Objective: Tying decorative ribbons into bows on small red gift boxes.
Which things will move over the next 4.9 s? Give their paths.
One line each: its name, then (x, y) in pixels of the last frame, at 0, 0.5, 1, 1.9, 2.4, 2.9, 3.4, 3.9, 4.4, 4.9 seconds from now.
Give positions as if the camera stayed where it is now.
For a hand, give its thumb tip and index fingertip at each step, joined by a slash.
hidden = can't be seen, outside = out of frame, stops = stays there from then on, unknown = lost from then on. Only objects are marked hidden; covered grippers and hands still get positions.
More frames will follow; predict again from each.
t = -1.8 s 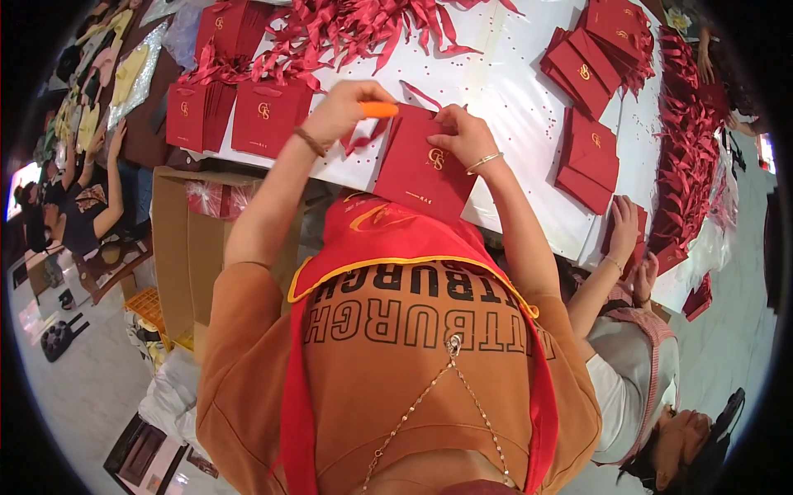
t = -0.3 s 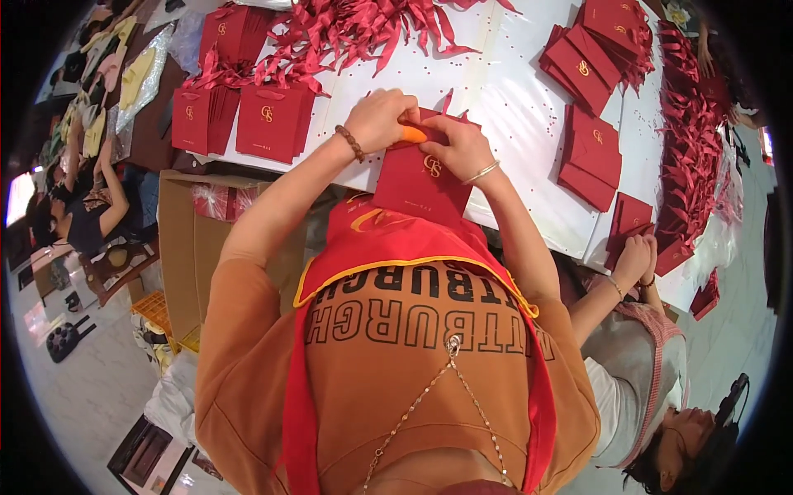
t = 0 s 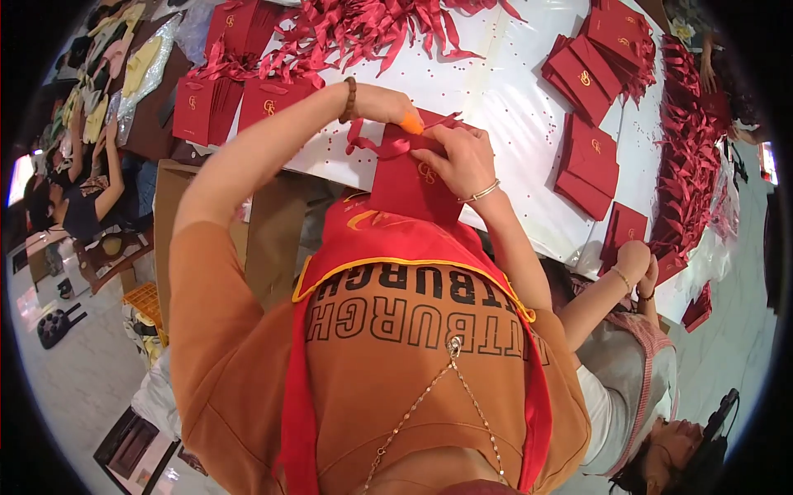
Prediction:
orange-handled threading tool: (411, 124) (422, 111) (368, 99) (291, 125) (262, 116) (330, 51) (411, 113) (421, 123) (431, 145) (432, 143)
red satin ribbon: (372, 146) (391, 141) (392, 130) (358, 119) (344, 104) (340, 106) (402, 129) (359, 116) (365, 130) (434, 126)
left hand: (415, 130)/(414, 134) (422, 120)/(416, 126) (371, 100)/(353, 96) (285, 117)/(292, 101) (268, 84)/(291, 58) (340, 45)/(331, 54) (413, 108)/(415, 104) (429, 119)/(429, 111) (430, 139)/(426, 135) (429, 138)/(424, 138)
right hand: (417, 154)/(428, 138) (417, 149)/(419, 139) (425, 141)/(434, 127) (429, 143)/(439, 129) (426, 144)/(436, 129) (406, 135)/(415, 122) (412, 137)/(421, 118) (443, 147)/(452, 138) stops

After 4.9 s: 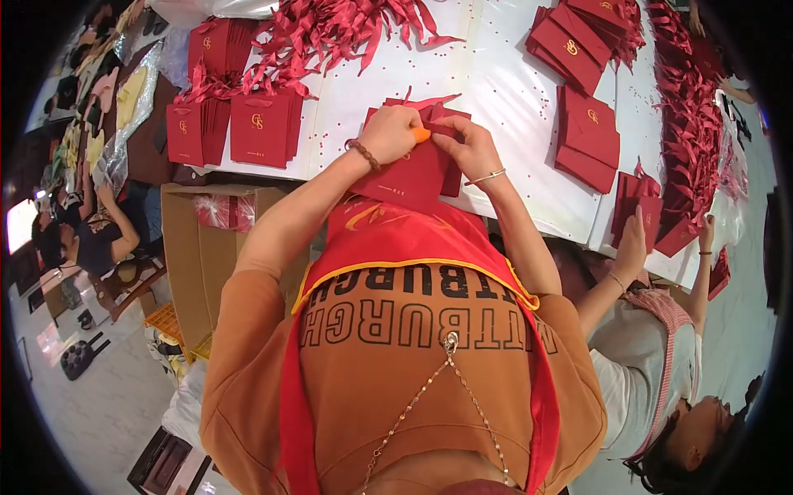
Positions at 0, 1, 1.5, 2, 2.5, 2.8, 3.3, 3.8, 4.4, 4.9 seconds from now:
orange-handled threading tool: (421, 134) (415, 140) (419, 147) (414, 140) (414, 144) (404, 120) (409, 108) (410, 95) (324, 52) (290, 114)
red gift bag with gold logo: (401, 161) (399, 162) (398, 163) (393, 163) (392, 164) (389, 166) (389, 161) (387, 161) (382, 145) (311, 139)
red satin ribbon: (421, 116) (420, 119) (412, 118) (412, 117) (409, 122) (378, 147) (391, 135) (390, 132) (380, 97) (322, 89)
left hand: (418, 129)/(412, 130) (419, 139)/(408, 140) (426, 145)/(411, 142) (420, 142)/(407, 143) (420, 136)/(408, 126) (406, 120)/(406, 128) (410, 110)/(405, 117) (412, 93)/(404, 97) (332, 40)/(333, 39) (303, 104)/(280, 89)
right hand: (435, 137)/(437, 124) (437, 141)/(432, 126) (437, 144)/(427, 125) (435, 145)/(424, 125) (432, 143)/(423, 122) (426, 143)/(423, 127) (425, 143)/(421, 128) (421, 136)/(425, 113) (415, 142)/(422, 112) (352, 105)/(356, 85)

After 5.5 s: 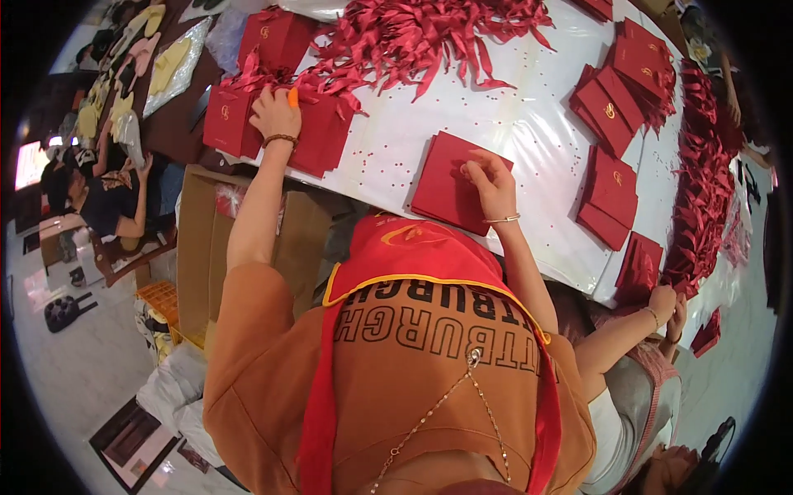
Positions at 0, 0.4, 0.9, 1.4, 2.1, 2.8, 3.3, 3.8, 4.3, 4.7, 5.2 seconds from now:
orange-handled threading tool: (292, 97) (321, 114) (389, 161) (431, 153) (448, 157) (446, 154) (452, 158) (438, 152) (406, 106) (383, 138) (445, 138)
red gift bag with gold logo: (461, 182) (461, 182) (463, 182) (458, 188) (461, 194) (460, 194) (461, 199) (454, 195) (463, 191) stops
red satin ribbon: hidden hidden (420, 110) (406, 136) (393, 160) (393, 179) (393, 193) (396, 176) (412, 186) (415, 177) (435, 160)
left hand: (291, 98)/(283, 90) (421, 97)/(421, 81) (405, 163)/(424, 150) (440, 153)/(446, 150) (453, 153)/(451, 149) (447, 152)/(450, 150) (457, 157)/(453, 146) (439, 159)/(434, 158) (414, 102)/(400, 104) (390, 135)/(379, 140) (450, 136)/(447, 139)
right hand: (471, 166)/(469, 155) (476, 166)/(474, 157) (489, 160)/(490, 150) (455, 164)/(467, 145) (460, 167)/(462, 152) (460, 167)/(461, 149) (460, 170)/(460, 152) (451, 177)/(451, 167) (465, 167)/(471, 156) (461, 164)/(469, 153) (488, 180)/(498, 163)

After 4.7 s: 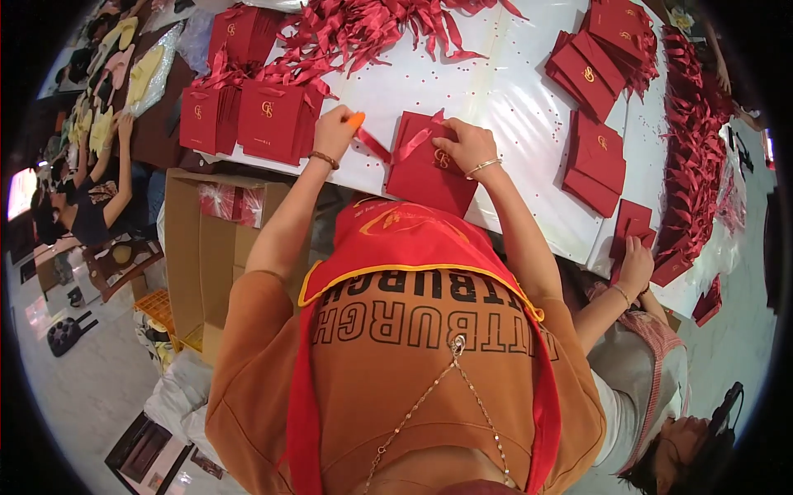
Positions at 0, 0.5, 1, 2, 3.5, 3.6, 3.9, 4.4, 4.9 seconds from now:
orange-handled threading tool: (356, 120) (418, 114) (290, 65) (439, 141) (436, 145) (436, 145) (431, 136) stops
red satin ribbon: (390, 156) (409, 137) (362, 99) (436, 163) (442, 133) (442, 133) (432, 155) (439, 140) (437, 140)
left hand: (362, 116)/(351, 123) (422, 111)/(420, 114) (296, 56)/(294, 49) (443, 138)/(444, 134) (442, 141)/(444, 133) (442, 140)/(444, 132) (434, 133)/(438, 129) (439, 138)/(439, 134) (435, 137)/(434, 135)
right hand: (436, 138)/(444, 127) (466, 152)/(474, 134) (461, 153)/(472, 140) (457, 142)/(456, 134) (454, 137)/(456, 134) (454, 137)/(456, 134) (454, 138)/(457, 133) (452, 145)/(454, 131) (451, 145)/(453, 132)

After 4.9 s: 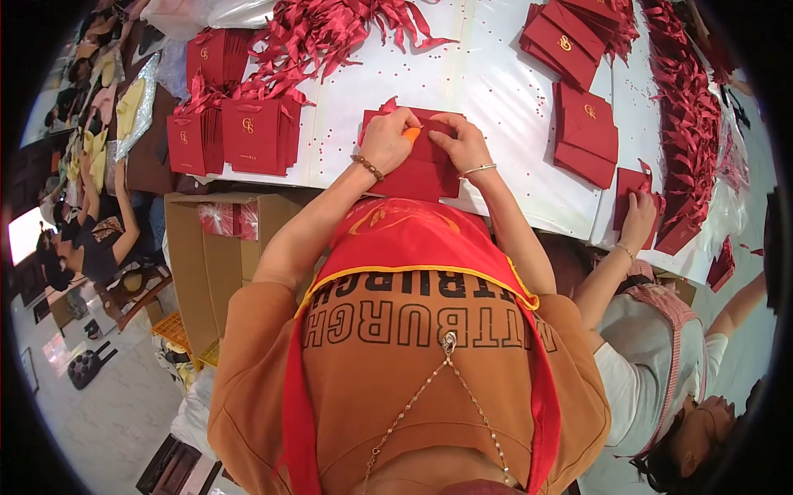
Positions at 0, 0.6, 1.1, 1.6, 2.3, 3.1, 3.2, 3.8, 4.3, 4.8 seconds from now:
orange-handled threading tool: (411, 134) (416, 135) (413, 125) (415, 121) (405, 95) (405, 118) (405, 121) hidden hidden hidden
red gift bag with gold logo: (405, 157) (401, 158) (393, 158) (396, 159) (391, 157) (420, 122) (441, 149) (423, 157) stops
red satin ribbon: (418, 131) (414, 143) (392, 157) (389, 165) (393, 168) (433, 88) (457, 75) (430, 91) stops
red satin ribbon: hidden hidden hidden hidden hidden hidden hidden hidden (333, 65) (339, 81)
left hand: (415, 128)/(414, 127) (420, 134)/(425, 125) (412, 111)/(403, 112) (417, 124)/(415, 127) (406, 93)/(403, 96) (421, 122)/(437, 115) (414, 116)/(412, 107) (349, 72)/(352, 65) (340, 90)/(338, 89) (356, 144)/(354, 138)
right hand: (433, 134)/(433, 121) (432, 138)/(432, 123) (425, 146)/(430, 133) (425, 146)/(428, 133) (421, 149)/(421, 136) (456, 124)/(455, 110) (475, 110)/(473, 105) (423, 140)/(424, 121) (419, 140)/(422, 117) (416, 140)/(424, 119)

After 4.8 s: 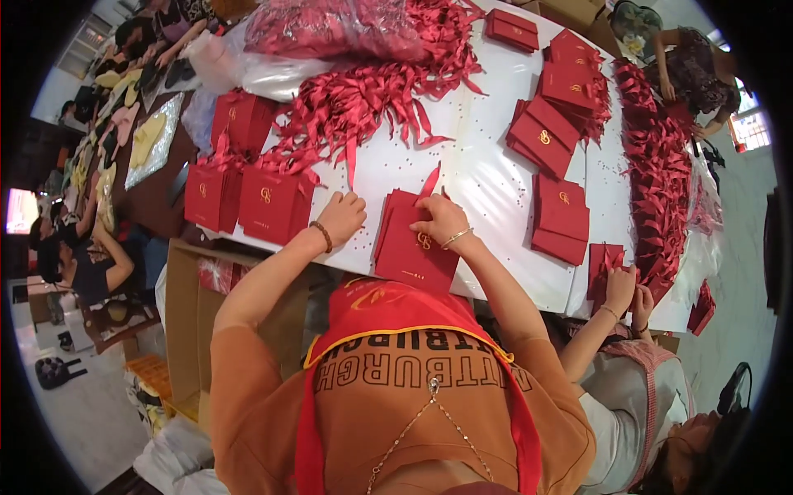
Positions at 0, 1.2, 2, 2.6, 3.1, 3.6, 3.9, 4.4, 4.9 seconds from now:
orange-handled threading tool: hidden (403, 216) (414, 221) (404, 214) (370, 167) (354, 204) (409, 202) (404, 195) (426, 220)
red satin ribbon: (351, 165) (363, 243) (359, 224) (364, 247) (371, 252) (364, 249) (383, 244) (389, 227) (406, 200)
left hand: (359, 225)/(358, 219) (407, 212)/(410, 210) (412, 212)/(417, 207) (402, 218)/(398, 218) (381, 174)/(374, 173) (358, 205)/(356, 203) (405, 200)/(418, 193) (412, 194)/(412, 189) (428, 215)/(430, 211)
right hand: (414, 226)/(422, 207) (419, 219)/(421, 202) (420, 220)/(419, 206) (416, 231)/(418, 226) (416, 225)/(421, 218) (412, 218)/(418, 204) (419, 223)/(419, 203) (439, 227)/(445, 214) (438, 226)/(442, 212)

